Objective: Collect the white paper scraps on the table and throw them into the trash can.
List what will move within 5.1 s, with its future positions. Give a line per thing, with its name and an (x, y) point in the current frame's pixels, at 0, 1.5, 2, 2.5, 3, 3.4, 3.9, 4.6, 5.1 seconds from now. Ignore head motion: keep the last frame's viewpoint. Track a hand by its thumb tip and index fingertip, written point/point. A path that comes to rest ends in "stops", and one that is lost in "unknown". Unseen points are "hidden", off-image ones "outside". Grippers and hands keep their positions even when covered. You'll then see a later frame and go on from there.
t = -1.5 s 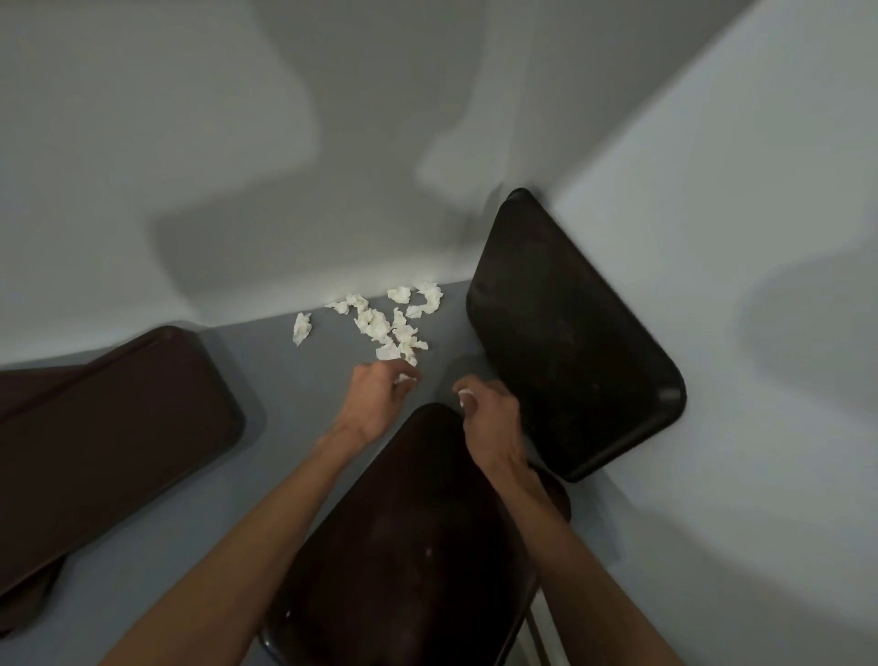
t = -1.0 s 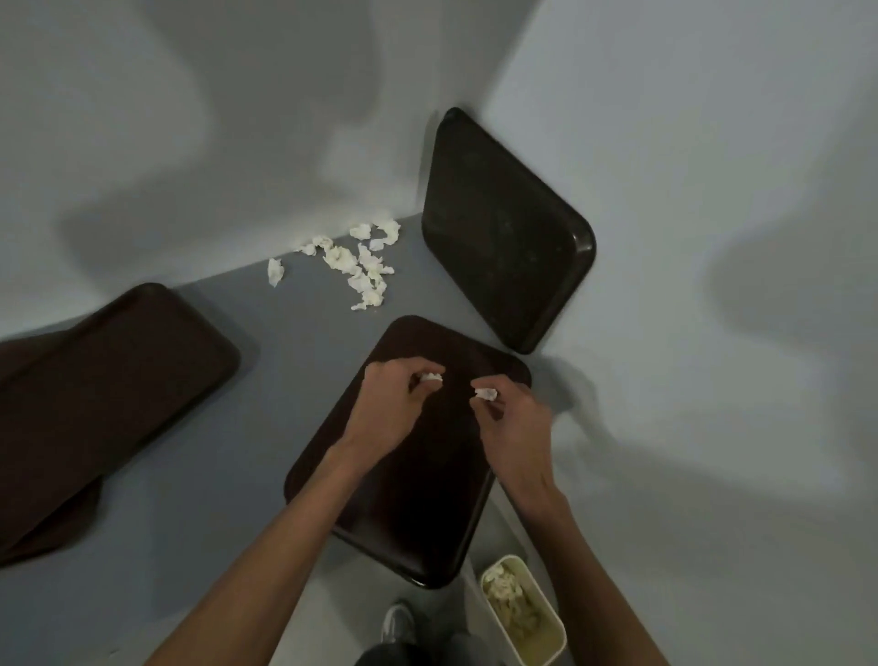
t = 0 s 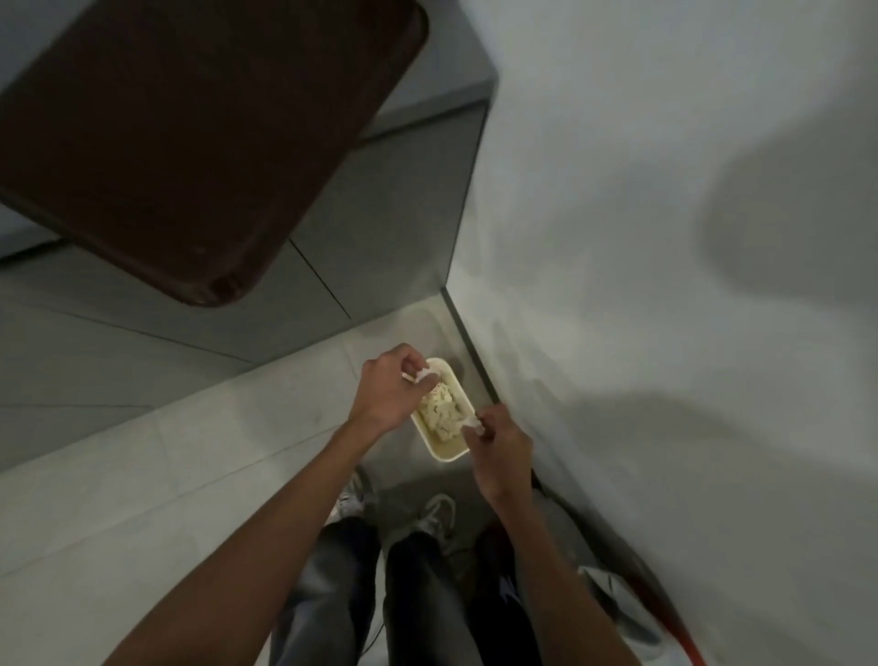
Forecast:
left hand: (438, 379)/(427, 373) (315, 419)/(301, 354) outside outside outside outside outside outside outside
right hand: (470, 428)/(475, 423) (367, 412)/(406, 355) outside/(92, 240) outside outside outside outside outside outside

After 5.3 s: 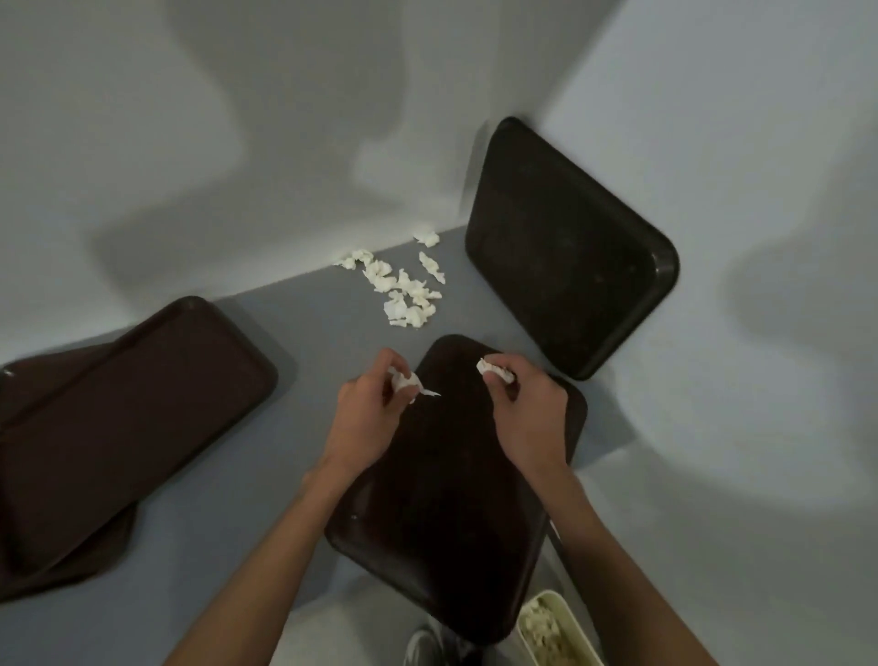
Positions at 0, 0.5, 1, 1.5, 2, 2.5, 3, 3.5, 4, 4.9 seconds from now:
oblong white paper scrap: (407, 382) (595, 536) (621, 654) (574, 643) hidden hidden hidden hidden hidden hidden
crumpled white paper scrap: (495, 369) (669, 574) outside outside hidden hidden hidden hidden hidden hidden
crumpled white paper scrap: (416, 317) (416, 317) (416, 317) (416, 317) (416, 317) (416, 317) (416, 317) (416, 317) (415, 317) (389, 333)
left hand: (415, 387)/(406, 375) (617, 560)/(607, 540) outside/(633, 658) (589, 659)/(582, 648) (588, 662)/(581, 633) outside/(636, 662) (451, 642)/(435, 584) (399, 433)/(397, 415) (402, 340)/(395, 333) (378, 305)/(406, 309)
right hand: (489, 373)/(488, 359) (668, 577)/(665, 564) outside outside outside outside (580, 638)/(577, 596) (485, 420)/(484, 401) (419, 327)/(424, 312) (391, 328)/(386, 313)

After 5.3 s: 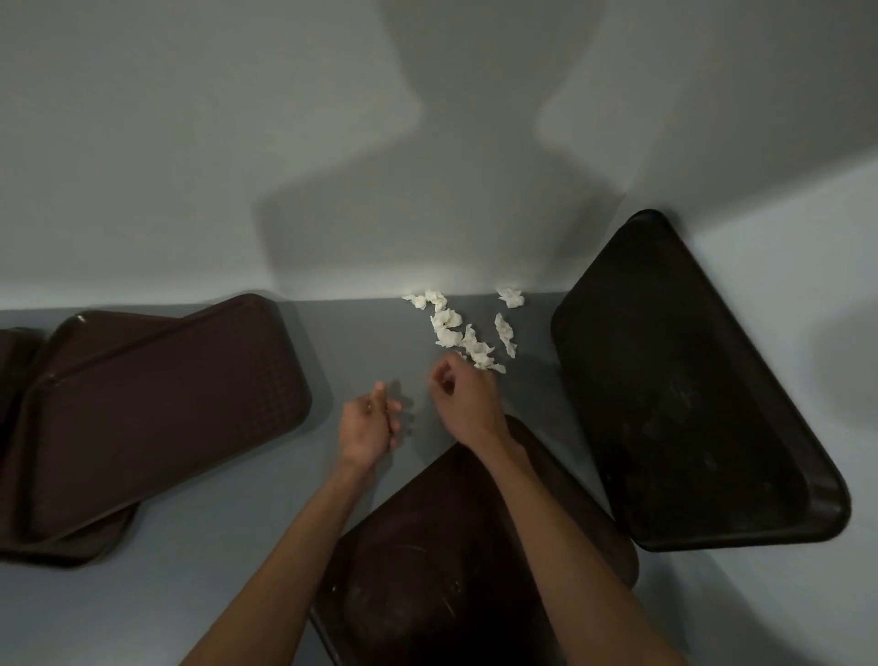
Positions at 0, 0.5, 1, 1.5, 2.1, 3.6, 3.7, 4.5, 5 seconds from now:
crumpled white paper scrap: (412, 422) (385, 436) (357, 451) (461, 600) outside hidden hidden hidden hidden
flat white paper scrap: (448, 382) (445, 398) (441, 417) (530, 632) outside hidden hidden hidden hidden
left hand: (379, 382)/(400, 413) (359, 417)/(369, 433) (350, 454)/(364, 456) (458, 618)/(469, 636) outside outside outside outside (369, 616)/(376, 576)
right hand: (436, 383)/(435, 380) (443, 412)/(437, 406) (440, 426)/(438, 419) (525, 659)/(521, 652) outside outside outside outside (503, 630)/(509, 595)

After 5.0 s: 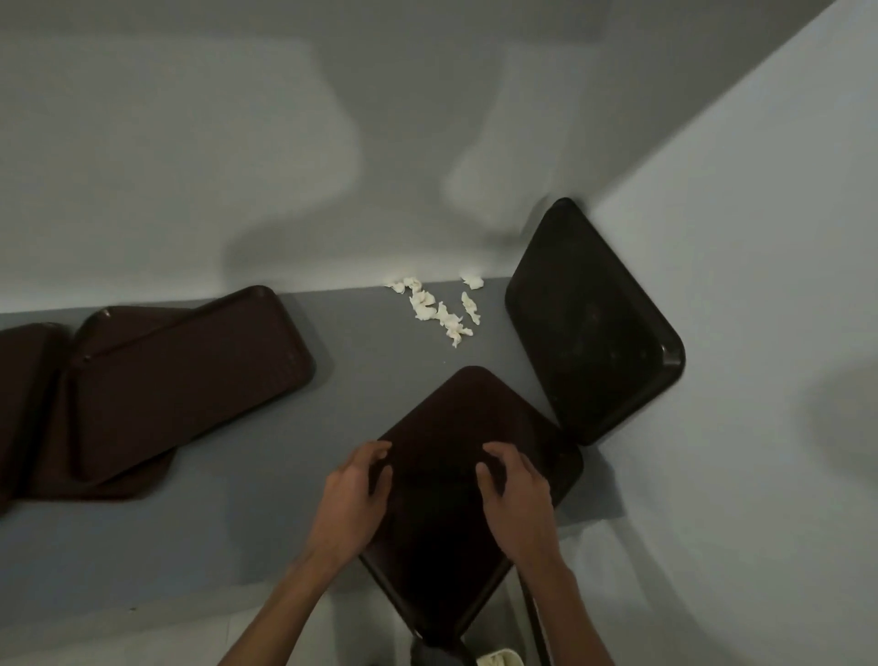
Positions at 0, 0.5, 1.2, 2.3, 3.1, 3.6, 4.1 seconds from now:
small white paper scrap: (456, 336) (456, 336) (434, 347) (380, 367) (439, 434) (564, 627) outside
long twisted white paper scrap: (471, 308) (471, 308) (471, 308) (471, 309) (502, 427) (587, 647) outside
left hand: (387, 470)/(390, 445) (425, 380)/(428, 362) (417, 341)/(420, 345) (376, 381)/(388, 372) (436, 442)/(448, 438) (570, 632)/(564, 652) outside
right hand: (481, 466)/(484, 448) (463, 358)/(462, 341) (429, 351)/(423, 338) (477, 317)/(477, 319) (502, 431)/(500, 421) (583, 651)/(587, 649) outside

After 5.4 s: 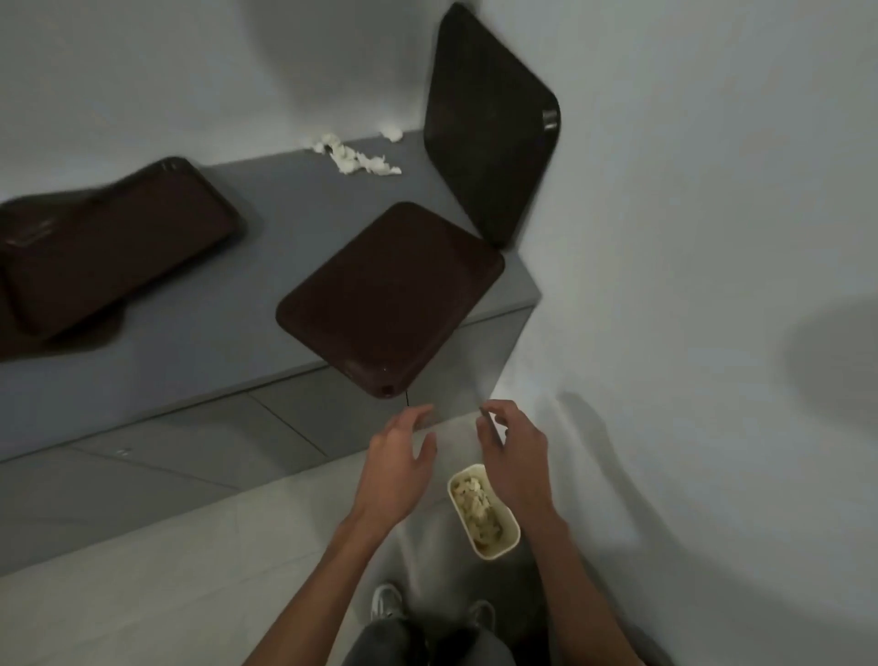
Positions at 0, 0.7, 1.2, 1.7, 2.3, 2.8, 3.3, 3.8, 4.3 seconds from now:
ragged white paper scrap: (325, 143) (325, 143) (325, 143) (320, 148) (313, 155) (336, 199) (431, 317) (494, 448) (479, 485)
crumpled white paper scrap: (391, 133) (391, 133) (391, 133) (385, 132) (396, 150) (408, 197) (486, 332) (520, 468) (506, 510)
left hand: (432, 433)/(431, 406) (352, 264)/(355, 249) (338, 172)/(340, 168) (324, 150)/(339, 143) (307, 155)/(314, 157) (342, 186)/(341, 189) (440, 312)/(442, 304) (501, 449)/(504, 442) (486, 481)/(480, 478)
right hand: (485, 418)/(485, 407) (411, 256)/(409, 243) (407, 166)/(407, 156) (403, 135)/(386, 125) (405, 145)/(403, 148) (407, 197)/(406, 190) (487, 335)/(487, 332) (523, 475)/(523, 472) (502, 508)/(501, 506)

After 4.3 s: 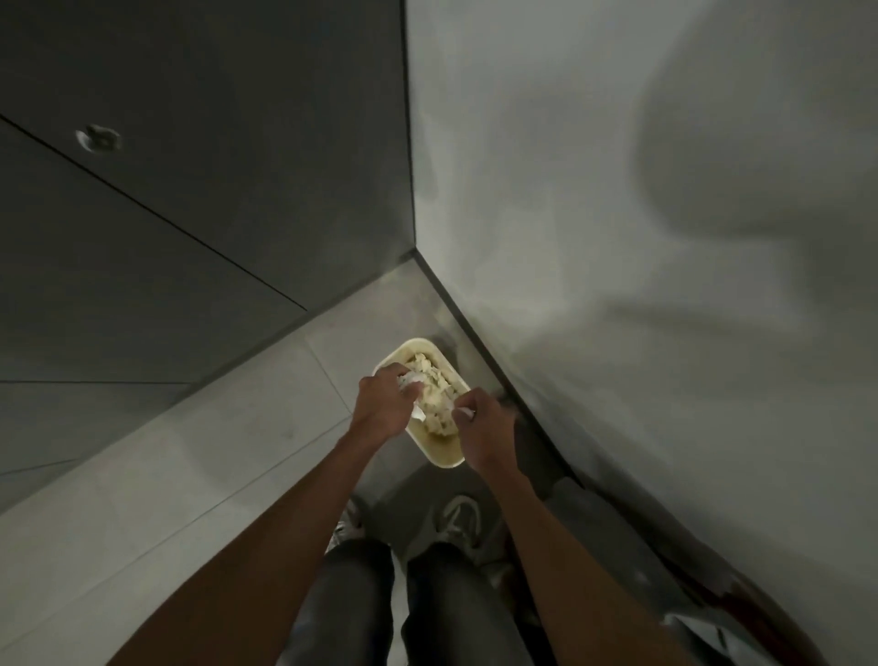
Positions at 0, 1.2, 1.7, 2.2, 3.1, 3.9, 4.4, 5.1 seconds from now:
left hand: (421, 380)/(413, 374) outside unknown

